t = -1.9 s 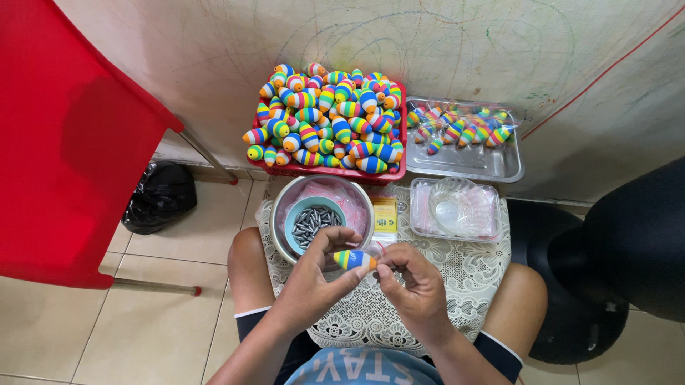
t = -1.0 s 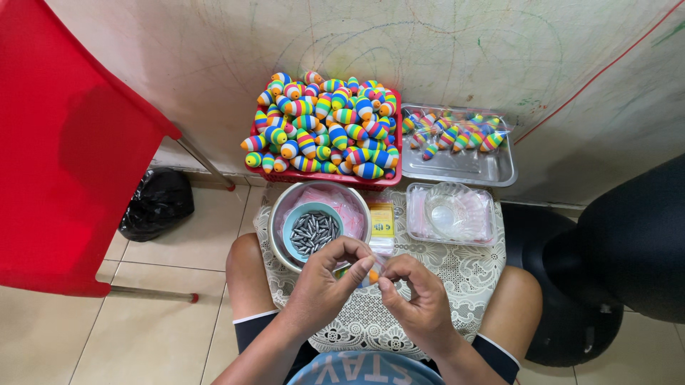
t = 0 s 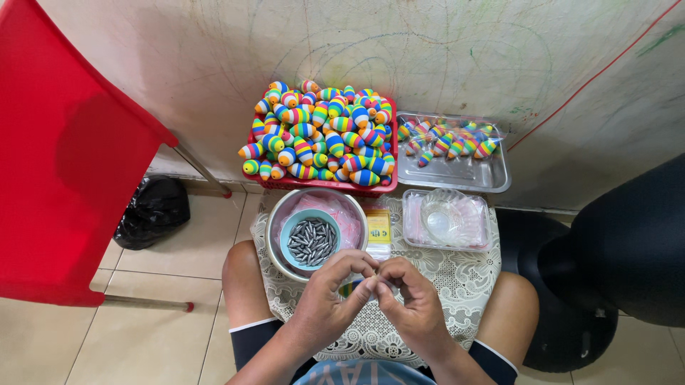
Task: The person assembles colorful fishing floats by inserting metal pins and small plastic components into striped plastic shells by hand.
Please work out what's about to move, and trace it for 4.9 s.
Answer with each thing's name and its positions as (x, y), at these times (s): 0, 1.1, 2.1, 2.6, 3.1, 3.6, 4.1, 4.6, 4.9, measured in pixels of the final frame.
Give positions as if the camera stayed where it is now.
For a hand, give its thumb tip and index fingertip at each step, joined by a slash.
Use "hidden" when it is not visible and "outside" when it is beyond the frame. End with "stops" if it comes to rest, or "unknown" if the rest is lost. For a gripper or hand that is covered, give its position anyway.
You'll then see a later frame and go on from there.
striped float in clear bag: (354, 287) (359, 288) (366, 295) (358, 291) (357, 291) (354, 292) (354, 289) (353, 285) (351, 282)
left hand: (377, 279)/(374, 281) (381, 278)/(376, 281) (379, 280)/(374, 282) (379, 281)/(375, 281) (380, 283)/(374, 282) (376, 286)/(373, 284) (369, 281)/(367, 282) (367, 278)/(366, 280) (362, 275)/(362, 278)

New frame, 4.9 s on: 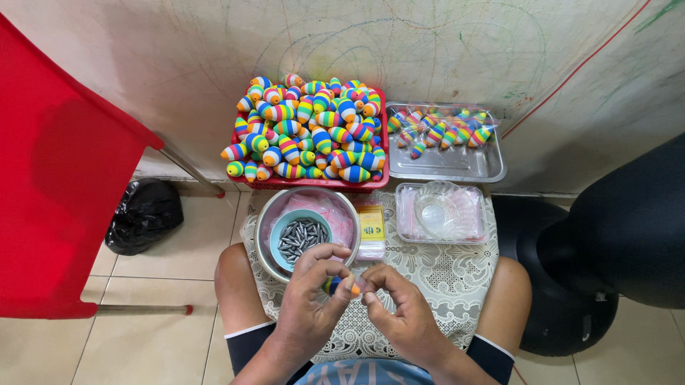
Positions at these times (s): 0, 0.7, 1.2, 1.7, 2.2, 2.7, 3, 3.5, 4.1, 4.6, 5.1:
striped float in clear bag: (340, 287) (336, 274) (335, 266) (418, 120) (395, 131) (394, 131) (395, 126) (395, 123) (394, 122) (394, 123) (394, 133)
left hand: (350, 280)/(351, 282) (337, 267)/(340, 270) (349, 265)/(351, 260) (318, 262)/(321, 251) (302, 261)/(307, 252) (304, 262)/(310, 253) (302, 261)/(307, 252) (308, 264)/(315, 257) (318, 267)/(325, 261) (321, 270)/(329, 266) (325, 273)/(332, 267)
right hand: (366, 294)/(365, 297) (372, 278)/(369, 258) (361, 265)/(353, 259) (429, 110)/(429, 114) (396, 114)/(395, 117) (402, 117)/(400, 116) (406, 126)/(405, 120) (398, 158)/(387, 140) (395, 161)/(386, 129) (388, 156)/(387, 135) (404, 145)/(393, 118)

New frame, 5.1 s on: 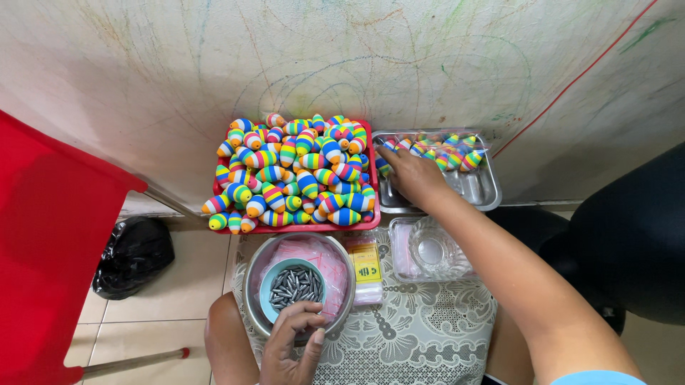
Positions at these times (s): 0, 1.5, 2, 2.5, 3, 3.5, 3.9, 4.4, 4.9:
small striped float in clear bag: (405, 188) (405, 188) (405, 188) (405, 188) (405, 188) (405, 188) (419, 196) (415, 201) (414, 172)
left hand: (320, 331)/(327, 322) (332, 337)/(336, 326) (337, 337)/(341, 326) (331, 337)/(334, 326) (333, 339)/(335, 328) (335, 339)/(337, 329) (336, 344)/(337, 333) (343, 346)/(344, 338) (349, 352)/(350, 344)
right hand: (395, 174)/(381, 147) (401, 182)/(405, 160) (422, 171)/(426, 162) (400, 172)/(401, 165) (399, 170)/(391, 160) (429, 179)/(422, 164) (420, 203)/(419, 184) (421, 188)/(422, 184) (427, 163)/(429, 162)

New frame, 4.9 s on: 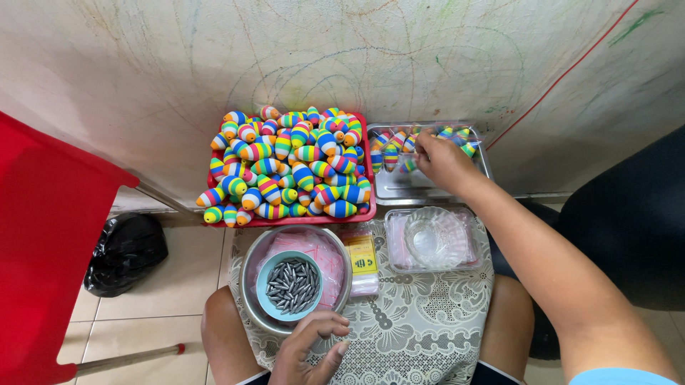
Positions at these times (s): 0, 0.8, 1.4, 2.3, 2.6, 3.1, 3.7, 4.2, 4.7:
left hand: (345, 342)/(347, 334) (349, 350)/(350, 340) (367, 363)/(368, 356) (381, 379)/(381, 368) unknown
right hand: (421, 156)/(423, 155) (409, 150)/(408, 144) (393, 179)/(380, 165) (382, 177)/(375, 166) (392, 172)/(389, 162) (412, 246)/(408, 236) (436, 258)/(431, 242) (399, 286)/(396, 269) (380, 289)/(378, 274)

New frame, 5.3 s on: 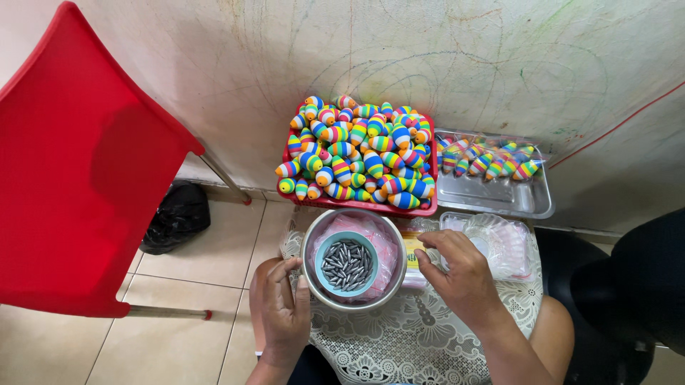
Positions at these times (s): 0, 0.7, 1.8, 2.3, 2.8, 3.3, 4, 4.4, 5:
orange-tipped float with pink and blue stripes: (288, 169) (288, 169) (288, 169) (288, 169) (288, 169) (270, 170) (257, 169) (258, 156) (288, 138)
striped float with wide blue band: (309, 161) (309, 161) (309, 161) (309, 161) hidden hidden (317, 135) (389, 109) (478, 141)
left hand: (301, 280)/(296, 263) (308, 283)/(288, 249) (305, 282)/(287, 247) (307, 282)/(288, 247) (307, 282)/(288, 247) (230, 148)/(261, 140) (251, 159)/(242, 149) (220, 122)/(264, 132) (360, 129)/(356, 107)
right hand: (417, 254)/(418, 239) (391, 168)/(392, 155) (305, 140)/(300, 130) (310, 168)/(302, 151) (304, 158)/(292, 150) (303, 164)/(284, 139) (322, 152)/(303, 121) (384, 120)/(376, 87) (475, 149)/(479, 118)

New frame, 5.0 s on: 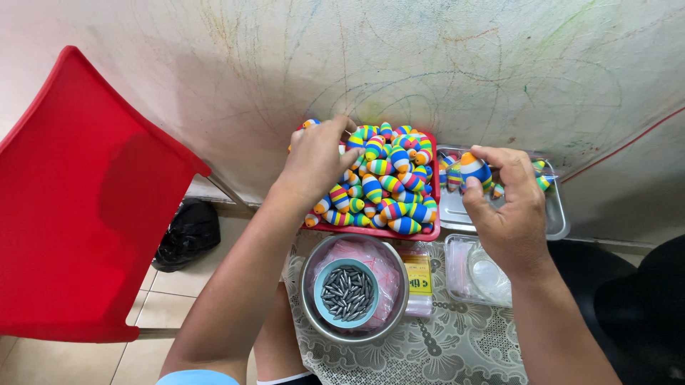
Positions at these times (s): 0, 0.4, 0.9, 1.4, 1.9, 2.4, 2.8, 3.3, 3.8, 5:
orange-tipped float with pink and blue stripes: (283, 166) (302, 154) (324, 141) stops
striped float with wide blue band: (475, 170) (468, 177) (427, 202) (347, 287) (346, 285) (349, 298) stops
left hand: (356, 153)/(352, 131) (364, 171)/(362, 139) (316, 162)/(305, 139) (265, 277)/(255, 255) (294, 291)/(285, 268) (316, 305)/(298, 276) (331, 312)/(314, 285) (335, 314)/(321, 287) (340, 316)/(329, 289) (343, 316)/(335, 289)
right hand: (471, 179)/(475, 147) (466, 184)/(468, 152) (427, 214)/(434, 181) (341, 297)/(340, 275) (347, 295)/(343, 272) (409, 333)/(410, 310) (432, 356)/(432, 337) (405, 310)/(402, 292) (409, 291)/(394, 278) (384, 289)/(387, 289)

